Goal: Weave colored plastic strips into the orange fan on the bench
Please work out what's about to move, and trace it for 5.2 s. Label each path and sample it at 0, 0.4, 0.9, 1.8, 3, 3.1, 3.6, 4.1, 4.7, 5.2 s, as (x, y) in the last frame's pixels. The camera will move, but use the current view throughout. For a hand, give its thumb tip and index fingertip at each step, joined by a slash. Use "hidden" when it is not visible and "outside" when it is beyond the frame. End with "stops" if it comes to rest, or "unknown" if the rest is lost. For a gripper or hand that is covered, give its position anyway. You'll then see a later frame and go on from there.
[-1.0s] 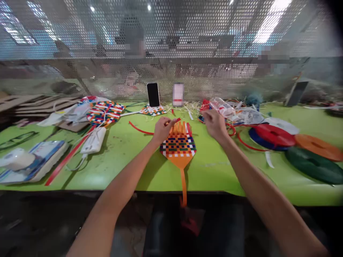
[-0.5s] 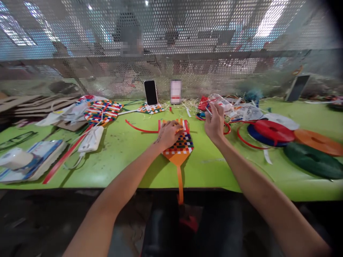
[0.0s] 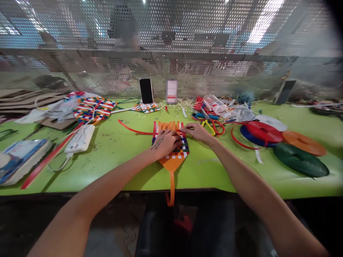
red plastic strip: (147, 133) (147, 135) (147, 133) (147, 134) (147, 134) (147, 134) (147, 134) (148, 133) (152, 122) (154, 125)
left hand: (182, 141)/(182, 139) (183, 141)/(182, 139) (182, 142)/(181, 138) (181, 143)/(178, 139) (181, 143)/(177, 139) (181, 143)/(177, 139) (181, 143)/(177, 139) (180, 143)/(178, 138) (179, 140)/(176, 136) (153, 123)/(155, 123)

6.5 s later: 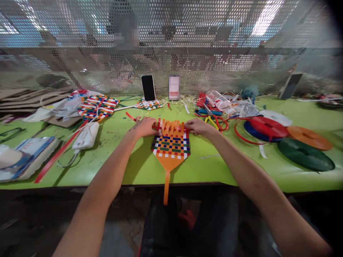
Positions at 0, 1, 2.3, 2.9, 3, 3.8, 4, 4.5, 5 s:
orange woven fan: (170, 146) (170, 145) (175, 144) stops
red plastic strip: (157, 128) (159, 130) (146, 122) (147, 124) (147, 125) (147, 131) stops
left hand: (162, 135)/(156, 128) (165, 134)/(158, 132) (177, 144)/(172, 125) (177, 143)/(173, 126) (177, 144)/(172, 125) (178, 142)/(171, 130) stops
right hand: (182, 126)/(184, 130) (187, 128)/(186, 130) (188, 128)/(188, 132) (187, 130)/(187, 132) (186, 130)/(187, 132) (190, 130)/(187, 129) (191, 132)/(188, 129) (188, 128)/(186, 130) (189, 131)/(188, 130)

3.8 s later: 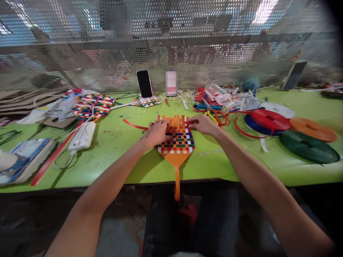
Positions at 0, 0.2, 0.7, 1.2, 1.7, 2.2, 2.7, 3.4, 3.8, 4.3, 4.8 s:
left hand: (176, 139)/(169, 127) (177, 140)/(169, 127) (177, 138)/(169, 127) (177, 139)/(170, 126) (176, 139)/(170, 125) (176, 139)/(169, 127) (177, 139)/(169, 127) (178, 140)/(173, 127) (195, 137)/(190, 131) stops

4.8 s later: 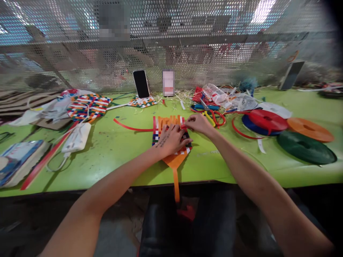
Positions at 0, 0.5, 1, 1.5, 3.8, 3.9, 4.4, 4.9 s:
left hand: (192, 140)/(186, 132) (191, 139)/(185, 132) (191, 141)/(184, 132) (191, 142)/(185, 131) (174, 136)/(174, 130) stops
right hand: (185, 125)/(187, 126) (182, 126)/(184, 127) (182, 126)/(182, 128) (180, 126)/(180, 127) (183, 130)/(173, 129) (183, 129)/(173, 128) (183, 125)/(183, 126) (182, 126)/(184, 128)

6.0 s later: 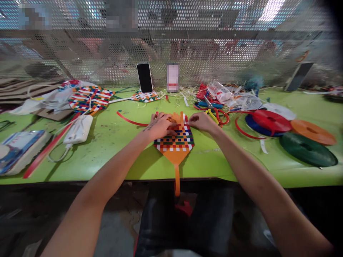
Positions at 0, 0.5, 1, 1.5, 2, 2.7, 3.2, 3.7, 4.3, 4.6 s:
left hand: (178, 133)/(178, 126) (178, 132)/(178, 127) (177, 133)/(178, 126) (176, 133)/(178, 127) (178, 134)/(178, 127) (179, 133)/(171, 122) (179, 132)/(168, 125) (179, 132)/(170, 127) stops

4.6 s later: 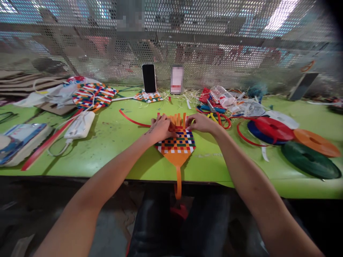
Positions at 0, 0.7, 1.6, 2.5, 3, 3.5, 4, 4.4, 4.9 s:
red plastic strip: (146, 126) (136, 126) (142, 125) (142, 125) (140, 125) (140, 125) (140, 125) (148, 127) (131, 120)
left hand: (180, 135)/(172, 130) (173, 137)/(166, 124) (172, 136)/(167, 127) (172, 136)/(167, 127) (173, 138)/(167, 127) (173, 137)/(167, 128) (172, 137)/(168, 128) (138, 87)/(137, 92) (165, 127)/(163, 122)
right hand: (188, 129)/(187, 128) (180, 133)/(182, 127) (182, 133)/(182, 129) (183, 132)/(182, 128) unknown

